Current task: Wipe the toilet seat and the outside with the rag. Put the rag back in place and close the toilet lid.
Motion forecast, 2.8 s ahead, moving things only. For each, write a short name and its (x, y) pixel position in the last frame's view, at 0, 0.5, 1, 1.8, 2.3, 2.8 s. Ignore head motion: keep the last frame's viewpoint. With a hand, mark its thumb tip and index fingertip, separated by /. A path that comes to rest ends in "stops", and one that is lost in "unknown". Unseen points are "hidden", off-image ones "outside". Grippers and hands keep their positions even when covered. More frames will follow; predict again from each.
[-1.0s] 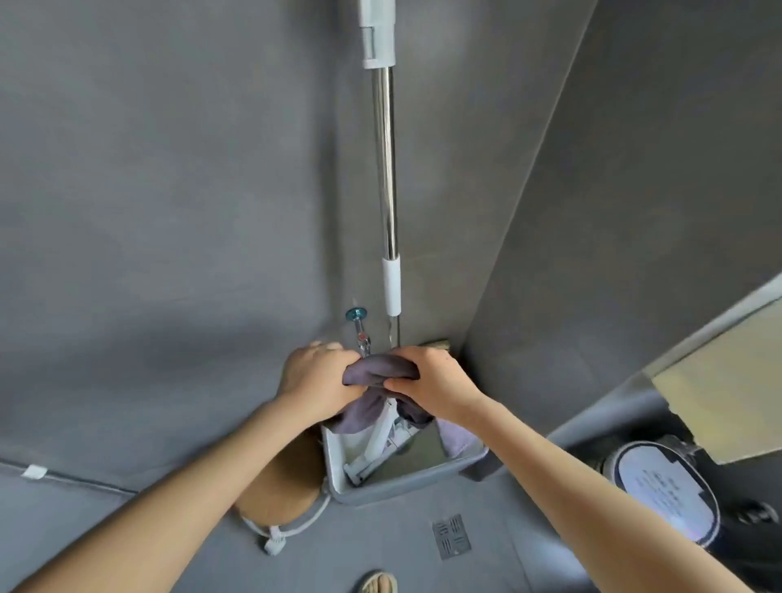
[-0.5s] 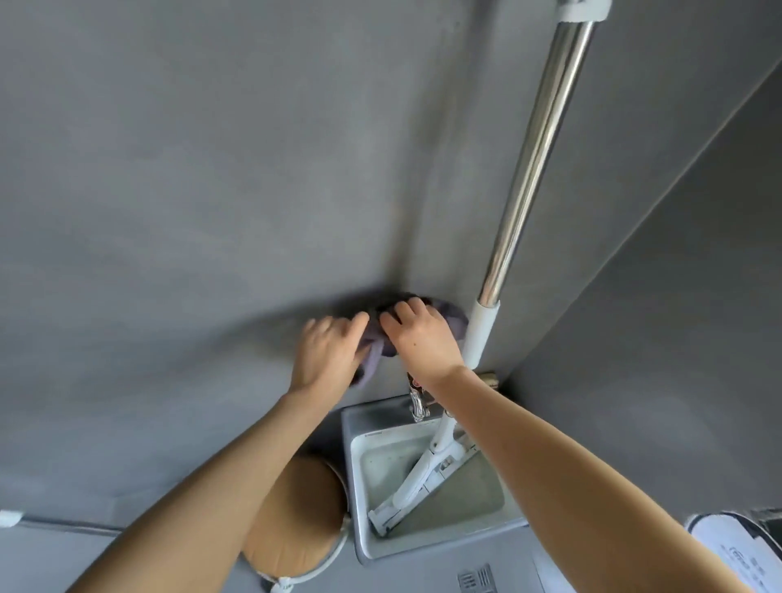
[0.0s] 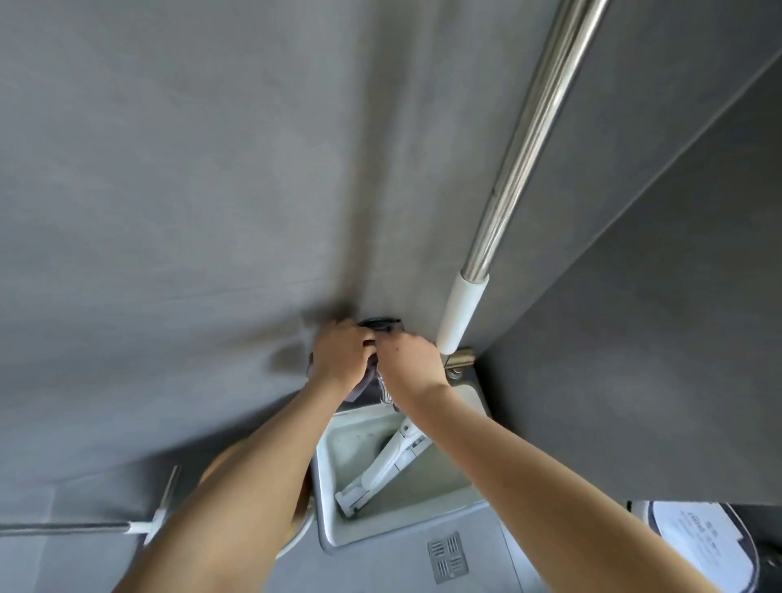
purple rag: (369, 358) (389, 382) hidden hidden hidden hidden
left hand: (367, 339)/(373, 339) (518, 450)/(511, 440) outside outside outside outside
right hand: (393, 346)/(384, 340) (610, 493)/(600, 505) outside unknown

